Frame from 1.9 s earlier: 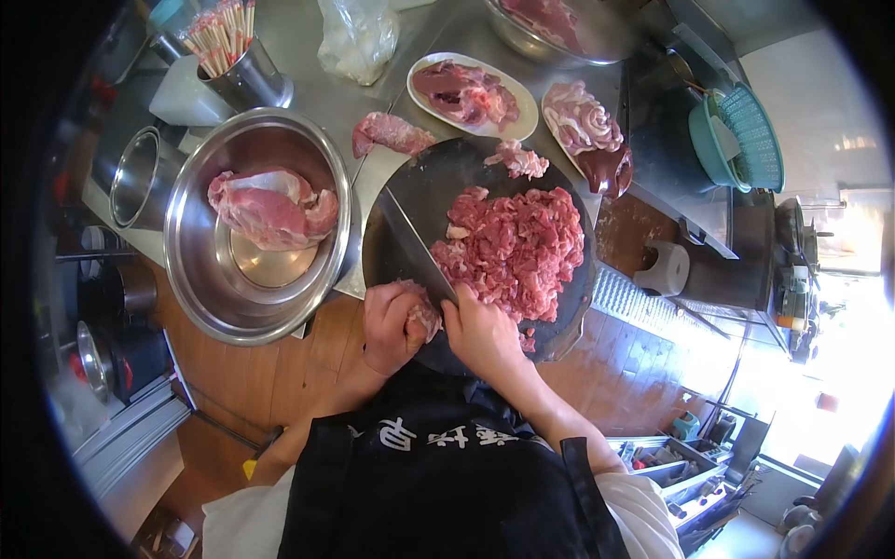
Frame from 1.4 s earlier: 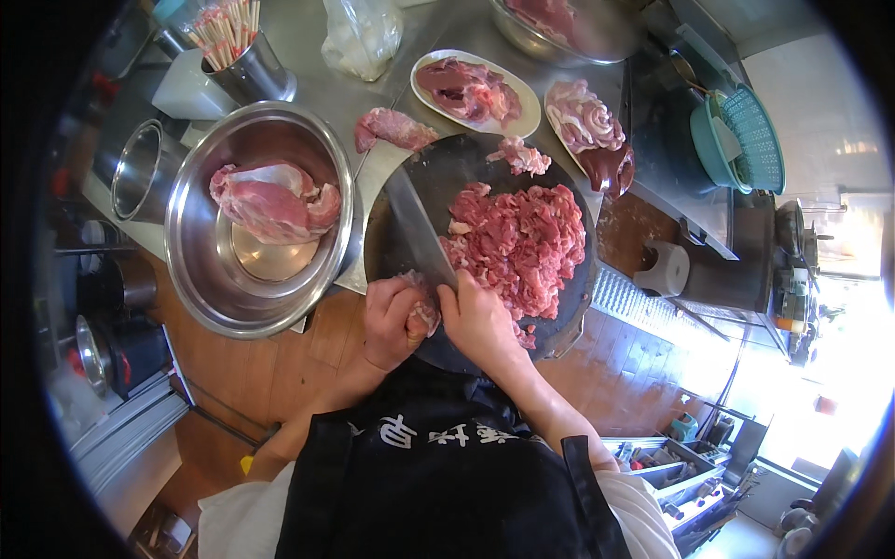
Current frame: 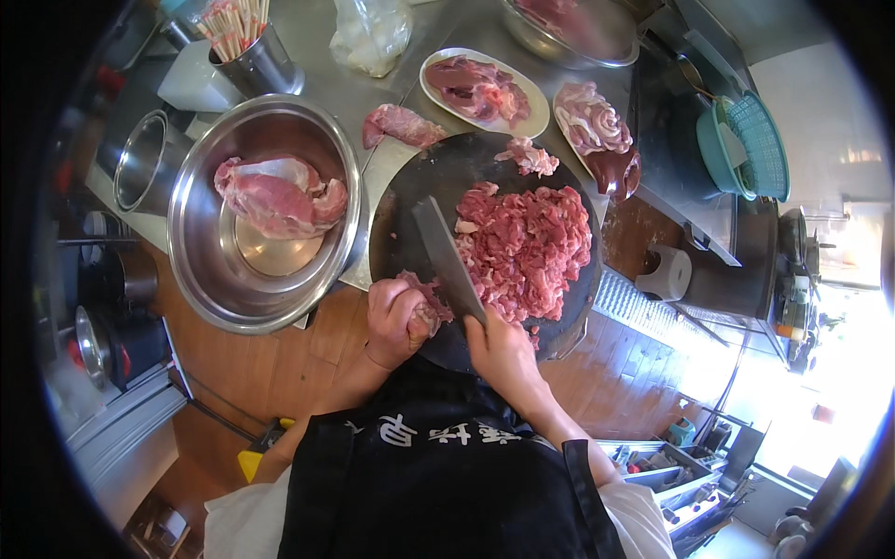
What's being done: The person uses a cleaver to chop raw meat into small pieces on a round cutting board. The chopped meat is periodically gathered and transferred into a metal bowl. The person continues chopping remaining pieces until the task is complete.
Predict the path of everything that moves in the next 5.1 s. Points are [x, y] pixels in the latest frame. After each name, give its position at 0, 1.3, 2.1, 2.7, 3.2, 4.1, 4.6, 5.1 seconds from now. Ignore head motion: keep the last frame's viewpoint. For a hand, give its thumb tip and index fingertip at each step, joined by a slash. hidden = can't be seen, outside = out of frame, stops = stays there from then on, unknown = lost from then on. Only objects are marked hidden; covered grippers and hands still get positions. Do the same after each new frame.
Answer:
steel cleaver: [447, 260] [475, 287] [454, 291] [447, 275] [402, 268] [436, 266] [439, 268] [451, 268]
small chunk of raw meat: [425, 309] [420, 315] [418, 316] [419, 317] [377, 301] [398, 307] [389, 299] [426, 305]
left hand: [430, 314]/[421, 296] [426, 315]/[417, 297] [423, 317]/[418, 295] [422, 320]/[416, 300] [394, 298]/[390, 282] [395, 323]/[400, 292] [394, 303]/[387, 288] [419, 318]/[420, 298]
right hand: [468, 324]/[480, 325] [496, 350]/[508, 347] [484, 354]/[495, 351] [470, 337]/[479, 337] [427, 316]/[437, 316] [454, 318]/[466, 317] [457, 319]/[469, 319] [473, 329]/[488, 327]

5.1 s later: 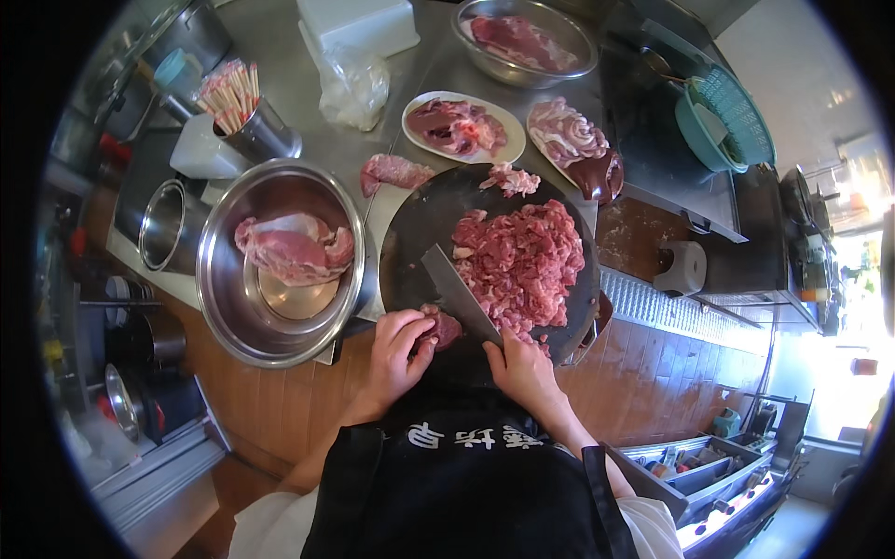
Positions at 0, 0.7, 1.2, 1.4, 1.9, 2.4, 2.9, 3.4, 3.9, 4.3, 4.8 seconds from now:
steel cleaver: [459, 293] [461, 296] [461, 296] [460, 295] [459, 296] [464, 305] [463, 312] [467, 318] [467, 308] [470, 313] [485, 335]
small chunk of raw meat: [439, 328] [441, 327] [440, 333] [439, 332] [445, 334] [444, 328] [439, 313] [439, 318] [440, 320] [430, 300] [441, 329]
left hand: [435, 342]/[432, 323] [443, 342]/[436, 321] [438, 348]/[442, 313] [432, 347]/[437, 316] [447, 349]/[445, 327] [443, 339]/[443, 323] [431, 323]/[429, 298] [432, 325]/[430, 312] [435, 334]/[438, 307] [424, 309]/[427, 287] [429, 342]/[433, 321]
right hand: [488, 345]/[502, 342] [490, 348]/[505, 344] [490, 348]/[504, 345] [490, 348]/[504, 344] [489, 350]/[503, 345] [494, 360]/[503, 360] [491, 366]/[501, 365] [500, 375]/[511, 374] [498, 362]/[509, 361] [498, 366]/[509, 366] [522, 382]/[533, 383]

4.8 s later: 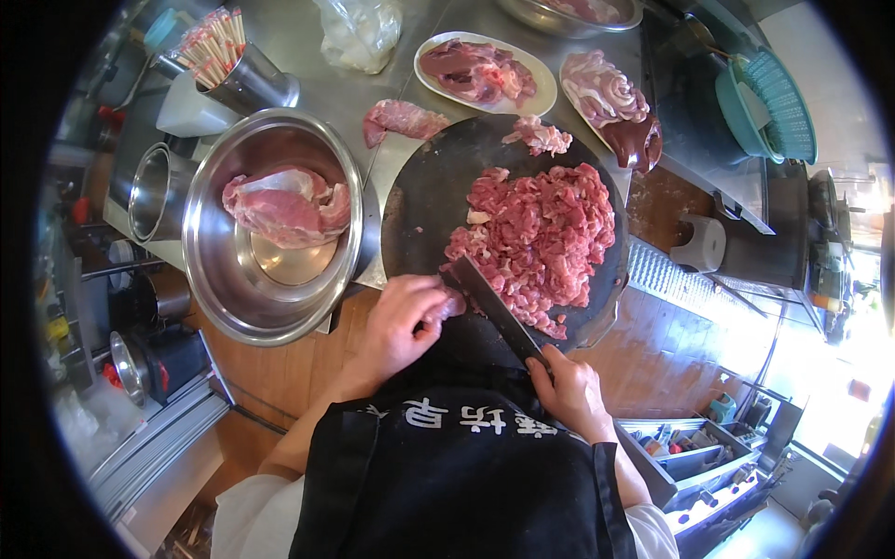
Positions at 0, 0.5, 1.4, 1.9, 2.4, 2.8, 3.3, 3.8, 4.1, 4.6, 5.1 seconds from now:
steel cleaver: [495, 309] [484, 320] [459, 257] [444, 238] [450, 283] [485, 286] [475, 251] [510, 312] [467, 301] [482, 286] [429, 247]
left hand: [432, 315]/[438, 294] [445, 322]/[453, 305] [447, 325]/[447, 300] stops
right hand: [530, 365]/[541, 366] [527, 379]/[538, 375] [494, 321]/[510, 323] [480, 303]/[495, 303] [489, 342]/[503, 339] [512, 351]/[525, 351] [499, 317]/[512, 319] [540, 370]/[554, 375] [503, 357]/[518, 355] [514, 347]/[529, 347] [465, 310]/[482, 309]

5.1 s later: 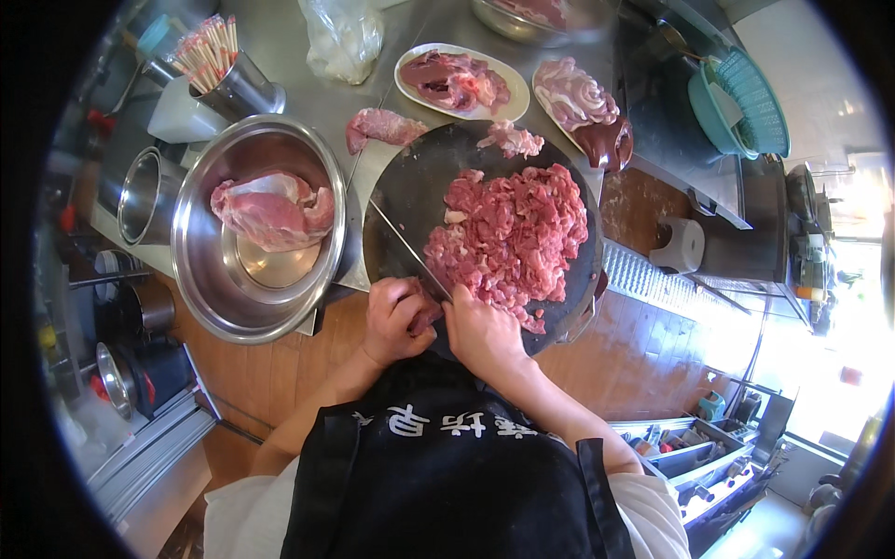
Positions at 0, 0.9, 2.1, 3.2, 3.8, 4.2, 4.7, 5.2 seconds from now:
steel cleaver: [410, 249] [462, 264] [411, 255] [455, 312] [450, 302] [429, 256] [419, 265] [445, 299]
right hand: [445, 309]/[463, 309] [486, 323]/[499, 324] [444, 309]/[461, 309] [495, 362]/[507, 359] [488, 356]/[499, 350] [458, 314]/[473, 315] [456, 317]/[475, 316] [479, 351]/[496, 350]

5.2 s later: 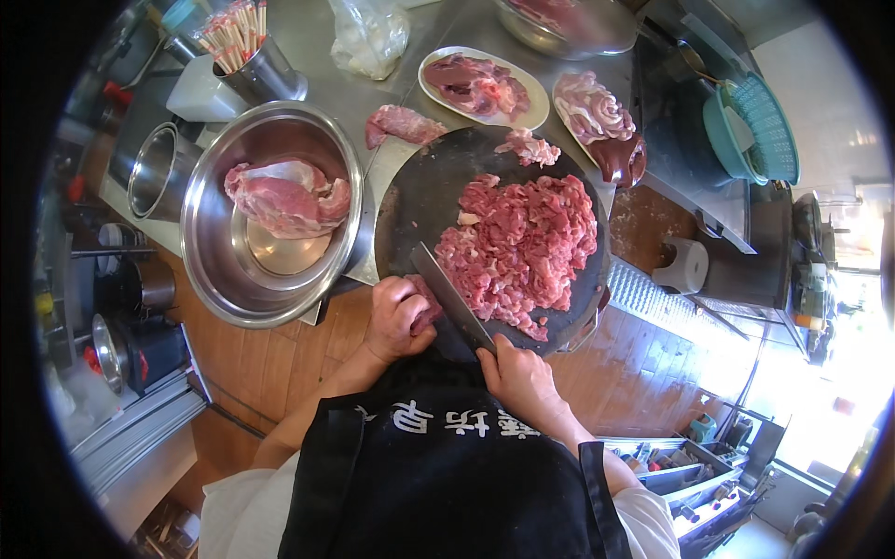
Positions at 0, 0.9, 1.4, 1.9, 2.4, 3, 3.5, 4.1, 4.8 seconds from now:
steel cleaver: [450, 298] [437, 270] [435, 269] [435, 268] [435, 268] [435, 268] [436, 268] [437, 266] [447, 283]
right hand: [480, 352]/[497, 353] [466, 326]/[483, 322] [465, 326]/[482, 322] [465, 325]/[481, 321] [465, 324]/[482, 322] [465, 324]/[483, 322] [464, 323]/[483, 322] [467, 321]/[483, 319] [481, 342]/[498, 341]

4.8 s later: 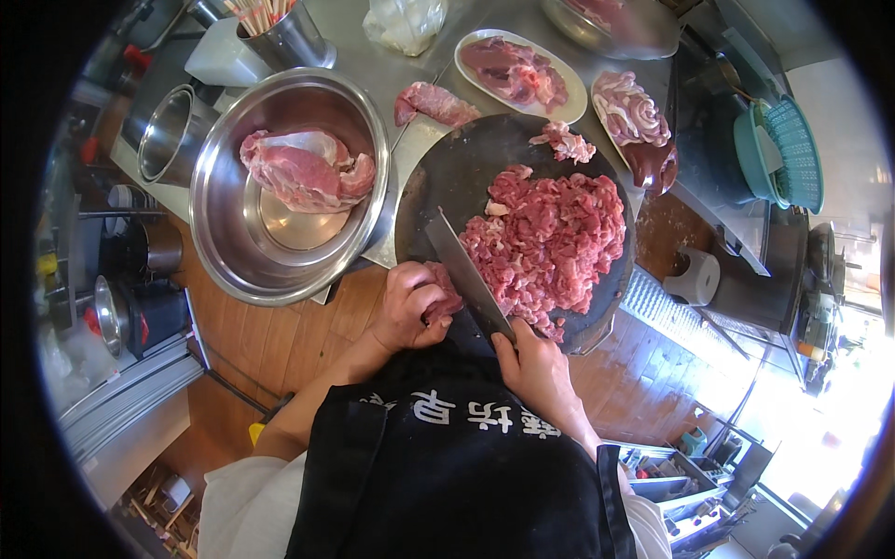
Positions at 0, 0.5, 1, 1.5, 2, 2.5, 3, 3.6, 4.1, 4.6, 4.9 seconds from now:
steel cleaver: [467, 274] [475, 310] [464, 234] [447, 237] [450, 261] [476, 262] [488, 272] [487, 307] [463, 234] [439, 223] [482, 288]
small chunk of raw meat: [442, 295] [442, 300] [446, 290] [440, 295] [441, 304] [426, 288] [452, 280] stops
left hand: [450, 313]/[442, 291] [452, 310]/[446, 284] [453, 309]/[444, 285] [452, 310]/[443, 285] [454, 309]/[445, 286] [437, 299]/[424, 272] [434, 281]/[444, 266] [442, 291]/[453, 277] stops
right hand: [496, 338]/[513, 339] [506, 374]/[519, 371] [482, 302]/[496, 304] [471, 301]/[488, 305] [473, 325]/[491, 327] [497, 326]/[513, 323] [505, 338]/[518, 343] [515, 371]/[529, 372] [484, 299]/[498, 304] [468, 293]/[483, 293] [503, 354]/[518, 355]

